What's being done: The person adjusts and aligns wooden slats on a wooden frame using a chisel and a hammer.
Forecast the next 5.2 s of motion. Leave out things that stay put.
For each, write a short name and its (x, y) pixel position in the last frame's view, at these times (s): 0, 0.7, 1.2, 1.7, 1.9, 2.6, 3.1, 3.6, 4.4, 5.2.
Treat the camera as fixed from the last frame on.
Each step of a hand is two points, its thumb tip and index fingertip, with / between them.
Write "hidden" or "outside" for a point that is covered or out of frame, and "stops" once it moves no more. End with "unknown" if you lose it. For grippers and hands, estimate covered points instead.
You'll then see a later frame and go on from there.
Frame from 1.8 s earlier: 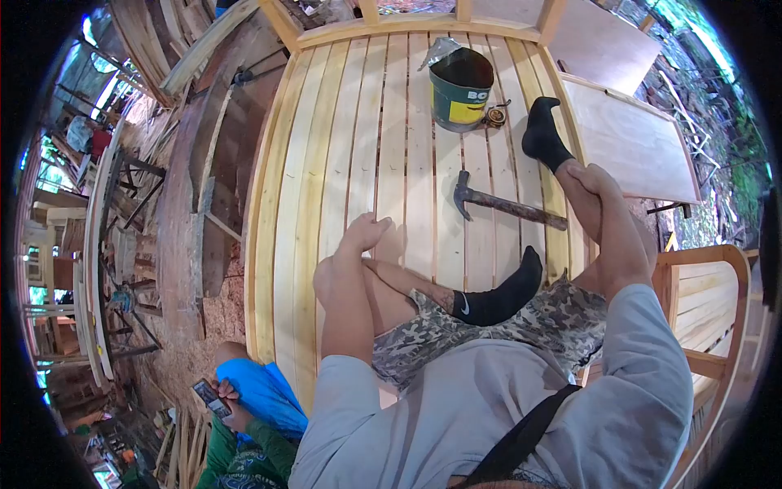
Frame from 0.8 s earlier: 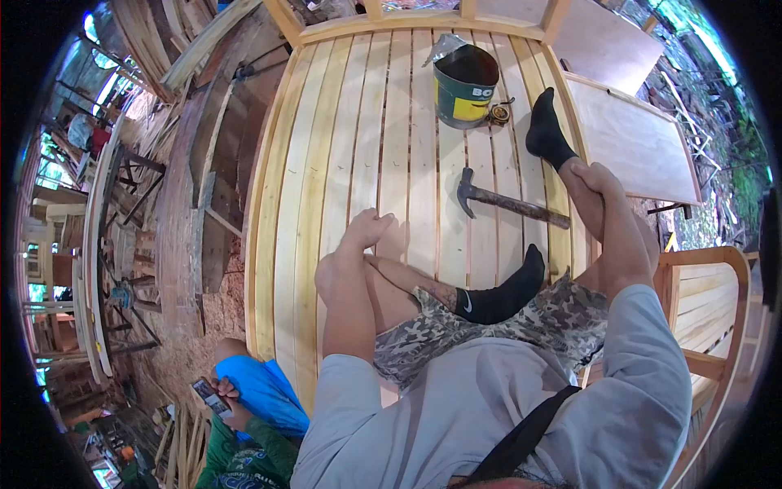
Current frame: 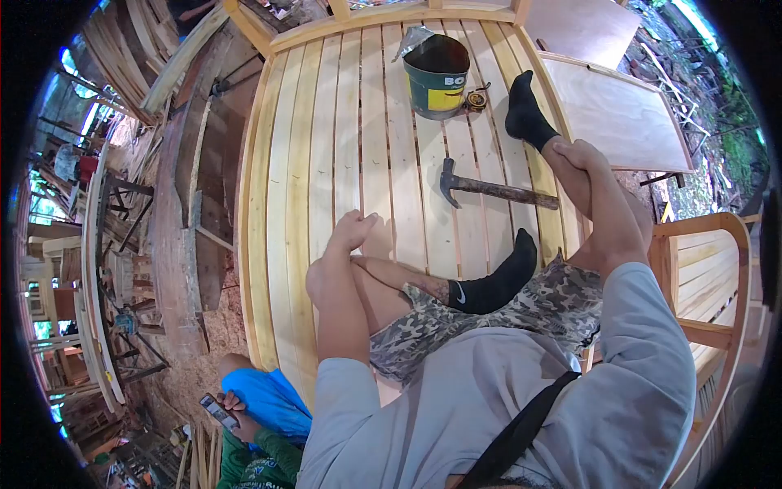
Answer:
wide chisel with dark wooden handle: hidden hidden hidden hidden hidden hidden (352, 471) (357, 465) (476, 266) (628, 243)

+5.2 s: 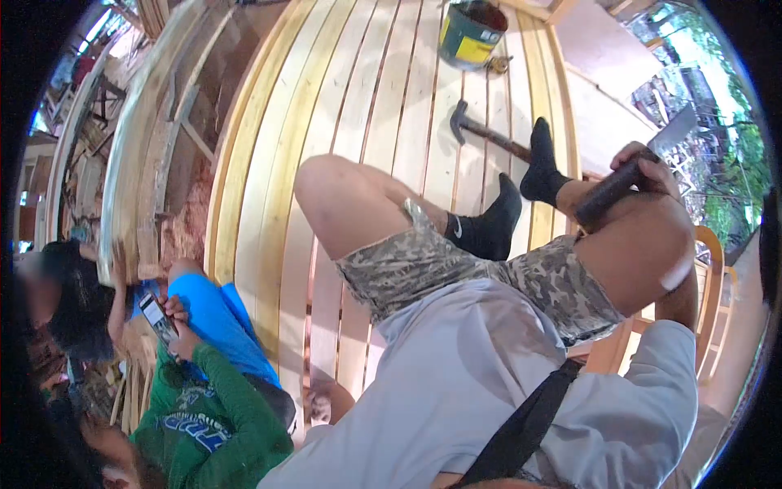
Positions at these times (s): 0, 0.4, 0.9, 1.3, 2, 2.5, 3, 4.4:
wide chisel with dark wooden handle: (638, 167) (642, 171) outside (389, 95) (284, 117) (277, 105) (220, 72) hidden
left hand: (204, 302)/(195, 305) (189, 309)/(184, 312) (194, 311)/(193, 312) (219, 316)/(219, 317) (269, 172)/(266, 177) (306, 169)/(298, 173) (257, 84)/(251, 78) (277, 84)/(270, 73)
right hand: (646, 166)/(624, 163) (627, 164)/(607, 168) (562, 7)/(581, 11) (399, 114)/(410, 105) (301, 122)/(299, 137) (291, 117)/(295, 130) (294, 76)/(295, 96) (222, 78)/(227, 80)

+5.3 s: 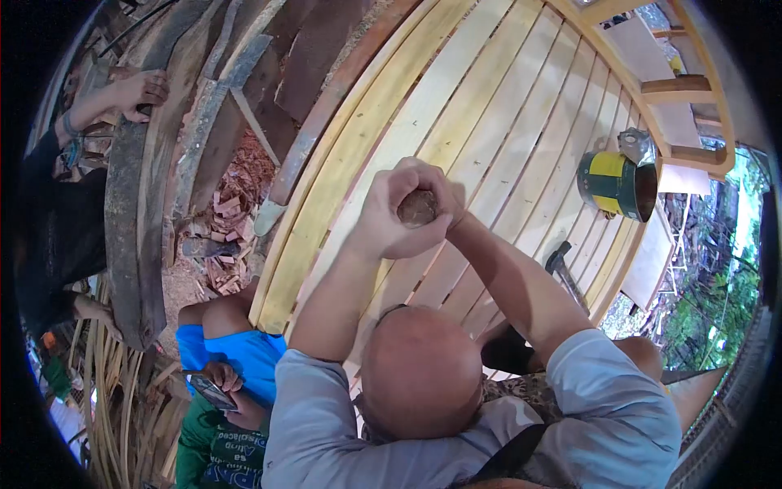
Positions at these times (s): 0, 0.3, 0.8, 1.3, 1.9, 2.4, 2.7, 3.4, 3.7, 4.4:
claw hammer with wooden handle: (567, 278) (567, 278) (567, 278) (567, 287) (567, 265) (487, 187) (471, 193) (501, 165) (479, 155) (453, 171)
wide chisel with dark wooden handle: (418, 205) (426, 208) (432, 220) (418, 209) (414, 212) (414, 215) (414, 219) (418, 221) (418, 218) (410, 217)
left hand: (454, 234)/(447, 207) (448, 202)/(434, 195) (454, 214)/(443, 206) (448, 210)/(434, 197) (443, 212)/(416, 212) (443, 210)/(419, 193) (444, 210)/(416, 185) (445, 215)/(423, 207) (445, 214)/(422, 205) (438, 212)/(427, 209)
right hand: (404, 207)/(393, 184) (406, 213)/(394, 192) (549, 235)/(564, 221) (560, 291)/(568, 288) (555, 266)/(560, 265) (478, 238)/(479, 230) (473, 224)/(474, 240) (487, 220)/(468, 222) (469, 209)/(464, 221) (467, 200)/(464, 212)

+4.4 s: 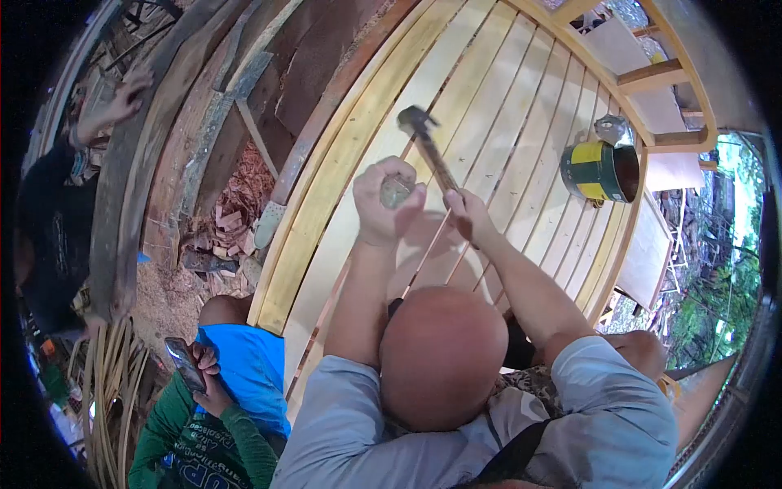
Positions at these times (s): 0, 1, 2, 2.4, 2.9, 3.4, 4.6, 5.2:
claw hammer with wooden handle: (440, 169) (574, 305) (543, 296) (561, 284) (546, 297) stops
wide chisel with dark wooden handle: (395, 191) (387, 282) (559, 201) (555, 289) (541, 263) (525, 269) (536, 302) (526, 269)
left hand: (419, 185)/(409, 183) (422, 301)/(407, 285) (582, 162)/(568, 174) (573, 277)/(570, 271) (476, 246)/(452, 240) (473, 244)/(452, 240) (446, 231)/(430, 241) (444, 228)/(423, 235)
right hand: (452, 190)/(451, 204) (585, 324)/(590, 321) (538, 284)/(539, 282) (556, 266)/(538, 264) (532, 267)/(532, 263) (519, 269)/(518, 272) (554, 312)/(549, 298) (539, 285)/(538, 272)

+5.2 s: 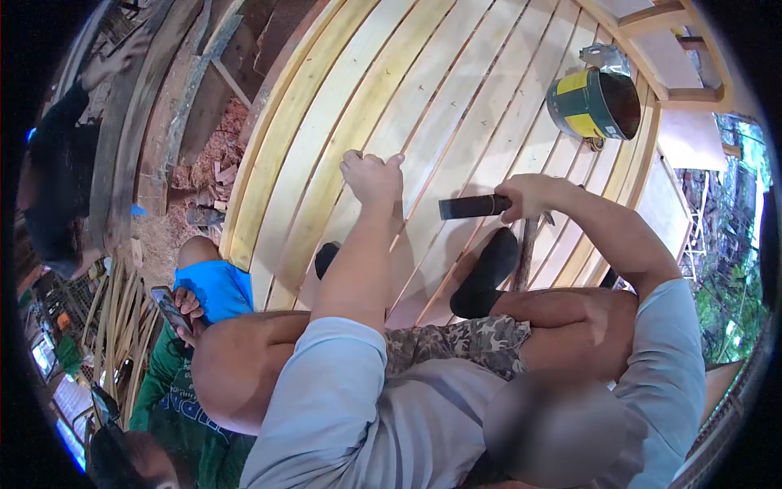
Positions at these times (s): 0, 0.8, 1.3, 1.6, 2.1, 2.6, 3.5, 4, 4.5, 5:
wide chisel with dark wooden handle: (495, 204) (500, 172) (452, 170) (424, 154) (406, 149) (406, 142) (389, 156) (363, 159) (390, 154) (443, 220)
left hand: (399, 156)/(379, 165) (434, 179)/(419, 186) (429, 175)/(415, 184) (423, 198)/(410, 187) (414, 216)/(408, 206) (415, 211)/(414, 208) (418, 203)/(416, 196) (415, 193)/(408, 188) (367, 138)/(354, 143) (365, 135)/(353, 144)
right hand: (510, 223)/(511, 209) (494, 190)/(491, 182) (439, 163)/(438, 171) (404, 144)/(403, 157) (393, 134)/(392, 143) (396, 125)/(395, 134) (381, 132)/(380, 141) (359, 137)/(362, 145) (388, 145)/(390, 152) (482, 210)/(503, 207)

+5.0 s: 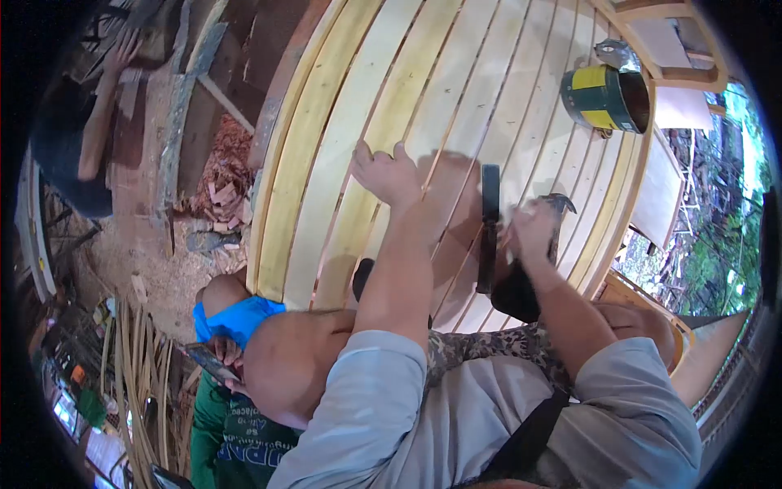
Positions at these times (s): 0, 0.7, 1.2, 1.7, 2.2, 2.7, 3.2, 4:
claw hammer with wooden handle: (553, 238) (581, 163) (474, 114) (462, 122) (457, 106) (483, 110) (459, 115) (549, 223)
wide chisel with dark wooden handle: (490, 225) (490, 225) (490, 225) (490, 225) (490, 225) (490, 225) (490, 225) (508, 226)
left hand: (396, 146)/(382, 156) (398, 145)/(387, 158) (397, 146)/(389, 159) (400, 145)/(393, 158) (398, 144)/(389, 155) (398, 146)/(390, 156) (400, 144)/(390, 154) (500, 215)/(480, 213)
right hand: (515, 209)/(533, 204) (571, 142)/(578, 145) (465, 153)/(465, 154) (467, 146)/(462, 162) (461, 132)/(458, 146) (476, 140)/(466, 149) (473, 128)/(480, 141) (548, 248)/(548, 257)

